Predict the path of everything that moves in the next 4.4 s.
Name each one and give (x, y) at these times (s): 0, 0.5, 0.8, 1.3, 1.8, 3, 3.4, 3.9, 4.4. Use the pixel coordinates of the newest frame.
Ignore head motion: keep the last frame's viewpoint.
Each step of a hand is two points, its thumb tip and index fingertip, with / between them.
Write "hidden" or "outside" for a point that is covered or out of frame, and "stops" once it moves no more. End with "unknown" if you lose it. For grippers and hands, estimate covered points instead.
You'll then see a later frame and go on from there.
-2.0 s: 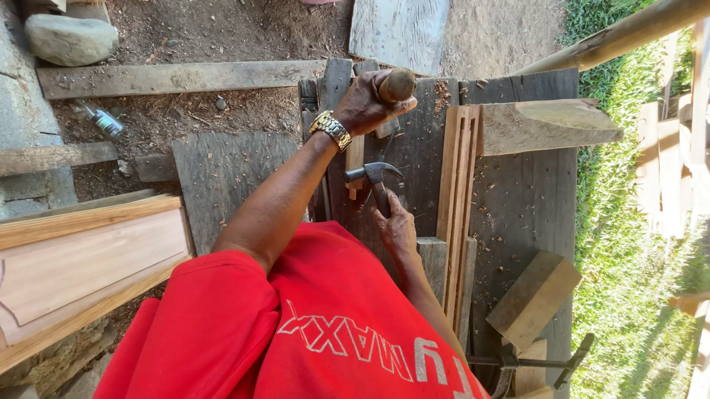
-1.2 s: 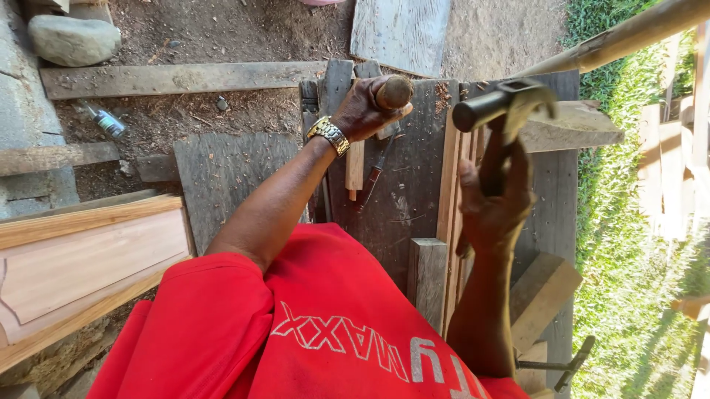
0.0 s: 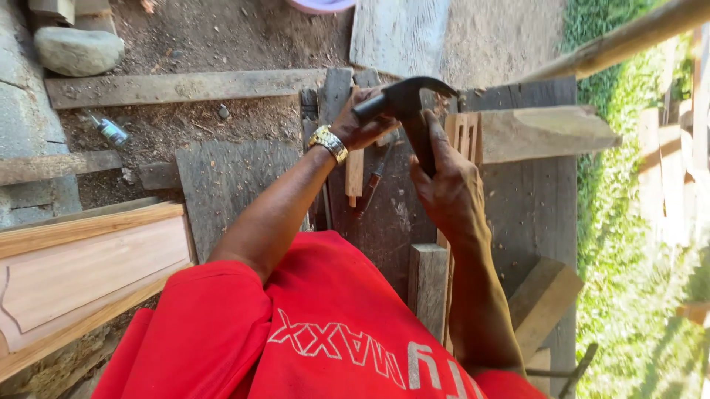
claw hammer with dark handle: (414, 124) (427, 130) (401, 191) (374, 206) (374, 204) (376, 198) (399, 193) (513, 134) (416, 124)
left hand: (401, 121)/(391, 116) (407, 117)/(407, 94) (408, 117)/(400, 98) (408, 118)/(400, 103) (410, 108)/(399, 97) (409, 117)/(399, 102) (408, 117)/(398, 99) (404, 121)/(394, 104) (396, 130)/(384, 118)
right hand: (415, 158)/(435, 106) (414, 161)/(446, 121) (392, 216)/(408, 195) (371, 226)/(386, 202) (371, 225)/(384, 202) (375, 220)/(386, 196) (389, 218)/(401, 198) (468, 157)/(520, 129) (414, 162)/(440, 112)

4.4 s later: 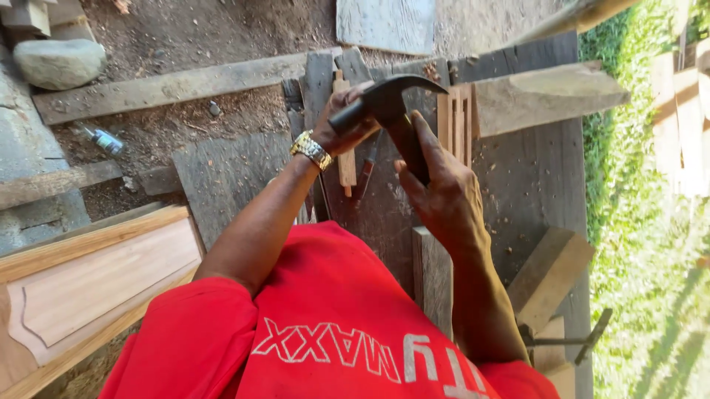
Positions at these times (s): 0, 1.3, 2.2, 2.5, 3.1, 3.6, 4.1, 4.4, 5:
claw hammer with dark handle: (398, 127) (371, 196) (368, 198) (369, 197) (369, 195) (435, 163) (449, 147) (399, 146) (397, 144)
chisel with round wooden handle: hidden (370, 103) (371, 100) (373, 108) (376, 116) (369, 118) (363, 120) stops
left hand: (385, 123)/(371, 111) (395, 118)/(381, 96) (394, 117)/(386, 99) (397, 124)/(388, 101) (397, 130)/(387, 114) (392, 130)/(382, 114) (388, 134)/(379, 121) (387, 140)/(379, 118) (389, 143)/(382, 114)
right hand: (400, 167)/(422, 112) (371, 220)/(382, 190) (371, 223)/(379, 192) (370, 223)/(379, 193) (370, 221)/(380, 190) (415, 189)/(429, 175) (433, 164)/(477, 122) (407, 174)/(419, 125) (409, 178)/(420, 129)

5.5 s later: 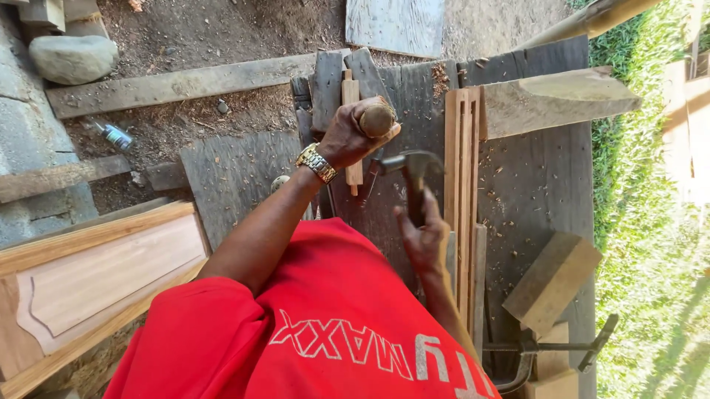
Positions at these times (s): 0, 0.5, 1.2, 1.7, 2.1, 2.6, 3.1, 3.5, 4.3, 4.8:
claw hammer with dark handle: (415, 186) (399, 207) (415, 194) stops
chisel with round wooden handle: (374, 121) (365, 121) (359, 120) (359, 120) (359, 120) (378, 120) (381, 122) (380, 125) (387, 133) (393, 115)
left hand: (397, 132)/(386, 117) (380, 147)/(367, 84) (368, 172)/(333, 167) (362, 169)/(336, 169) (358, 167)/(334, 168) (388, 152)/(381, 95) (407, 149)/(410, 106) (410, 144)/(402, 123) (411, 146)/(394, 132) (418, 132)/(406, 118)
right hand: (400, 207)/(418, 182) (385, 227)/(398, 215) (400, 209)/(419, 202) (395, 214)/(418, 202) (394, 217)/(422, 202) (393, 213)/(413, 194) (385, 217)/(392, 214) (399, 217)/(421, 208) (399, 217)/(417, 214) (397, 214)/(415, 210)

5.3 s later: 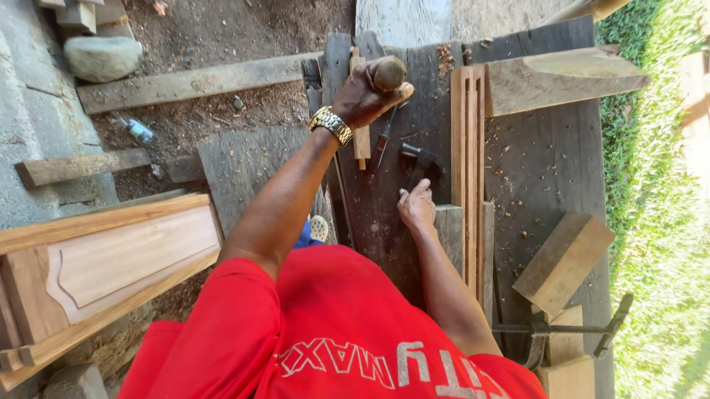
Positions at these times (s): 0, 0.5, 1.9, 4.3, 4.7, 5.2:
claw hammer with dark handle: (418, 171) (418, 171) (418, 171) (418, 171) (418, 171) (398, 169)
chisel with round wooden handle: (386, 76) (386, 86) (383, 96) hidden (327, 76) (355, 73)
left hand: (412, 92)/(401, 81) (413, 101)/(400, 92) (405, 117)/(399, 93) (293, 103)/(272, 84) (356, 84)/(344, 65) (377, 89)/(371, 75)
right hand: (402, 191)/(421, 187) (404, 189)/(423, 185) (408, 191)/(428, 184) (435, 235)/(467, 207) (386, 176)/(407, 166) (385, 189)/(403, 181)

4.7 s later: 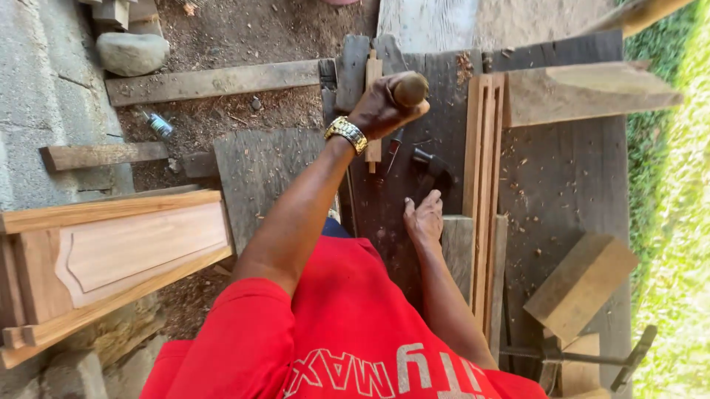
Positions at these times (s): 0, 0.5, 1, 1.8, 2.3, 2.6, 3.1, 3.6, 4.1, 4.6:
claw hammer with dark handle: (429, 177) (422, 197) (453, 180) (449, 102) (446, 93) (460, 90) (447, 104) (415, 184) (399, 178) (390, 182)
chisel with round wooden handle: (406, 91) (432, 99) (423, 102) hidden hidden hidden hidden (412, 109) (415, 115) (427, 95)
left hand: (429, 109)/(422, 87) (446, 121)/(443, 105) (439, 124)/(435, 108) (432, 131)/(434, 109) (429, 132)/(431, 118) (429, 132)/(429, 115) (428, 135)/(427, 122) (435, 125)/(424, 114) (438, 131)/(424, 122) (446, 118)/(441, 100)
right hand: (407, 201)/(430, 198) (403, 213)/(421, 210) (430, 207)/(457, 192) (436, 186)/(456, 144) (430, 180)/(450, 134) (437, 176)/(466, 137) (428, 181)/(454, 138) (394, 236)/(417, 209) (378, 222)/(395, 195) (381, 220)/(395, 193)

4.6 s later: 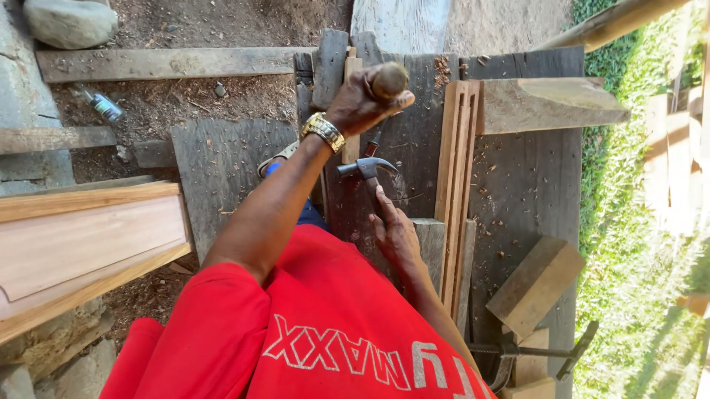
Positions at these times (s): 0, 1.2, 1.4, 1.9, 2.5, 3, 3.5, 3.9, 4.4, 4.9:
claw hammer with dark handle: (372, 183) (372, 179) (373, 178) (427, 170) (446, 123) (436, 134) (406, 132) (429, 128) (406, 128) (408, 185)
chisel with round wooden handle: (387, 82) (385, 92) (387, 96) (382, 104) (373, 110) hidden hidden hidden hidden (372, 110)
left hand: (412, 101)/(402, 83) (410, 109)/(398, 98) (412, 112)/(401, 100) (407, 118)/(395, 106) (403, 124)/(395, 106) (400, 125)/(392, 101) (397, 133)/(393, 112) (398, 122)/(388, 111) (395, 126)/(393, 109) (399, 122)/(388, 103)
right hand: (372, 216)/(380, 185) (372, 211)/(380, 181) (372, 210)/(380, 180) (412, 206)/(432, 174) (435, 177)/(476, 146) (425, 190)/(454, 143) (413, 188)/(434, 143) (419, 178)/(447, 136) (403, 185)/(423, 137) (395, 219)/(419, 187)

